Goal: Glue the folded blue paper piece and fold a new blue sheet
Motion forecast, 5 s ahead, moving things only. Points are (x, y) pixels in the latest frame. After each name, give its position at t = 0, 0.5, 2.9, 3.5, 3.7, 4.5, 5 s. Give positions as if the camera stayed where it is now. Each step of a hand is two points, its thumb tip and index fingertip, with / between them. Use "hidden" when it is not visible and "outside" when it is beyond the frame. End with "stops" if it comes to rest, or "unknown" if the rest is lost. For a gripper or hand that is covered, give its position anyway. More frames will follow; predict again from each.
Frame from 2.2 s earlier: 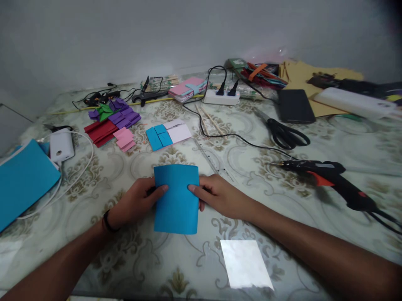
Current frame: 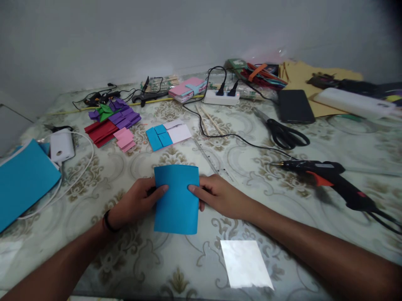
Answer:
folded blue paper sheet: (177, 199) (177, 199) (181, 189) (178, 185) (178, 185) (175, 182) (172, 179)
left hand: (169, 186)/(159, 198) (169, 186)/(160, 198) (161, 180)/(156, 195) (161, 177)/(151, 192) (162, 178)/(151, 193) (159, 175)/(150, 190) (158, 175)/(147, 188)
right hand: (184, 188)/(197, 202) (185, 187)/(196, 201) (189, 176)/(197, 193) (189, 176)/(200, 195) (188, 178)/(202, 198) (187, 180)/(201, 201) (187, 180)/(197, 200)

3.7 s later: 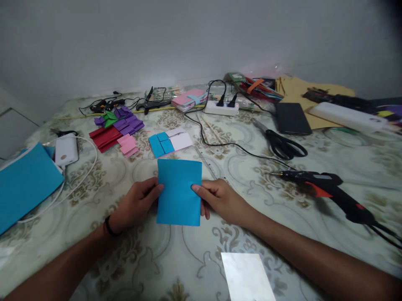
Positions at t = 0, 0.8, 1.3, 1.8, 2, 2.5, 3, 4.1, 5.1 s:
right hand: (189, 186)/(203, 206) (189, 187)/(202, 209) (189, 187)/(198, 208) (189, 190)/(200, 207) (188, 189)/(200, 207) (188, 189)/(200, 209) (188, 194)/(199, 212) (188, 197)/(196, 211) (186, 194)/(199, 211)

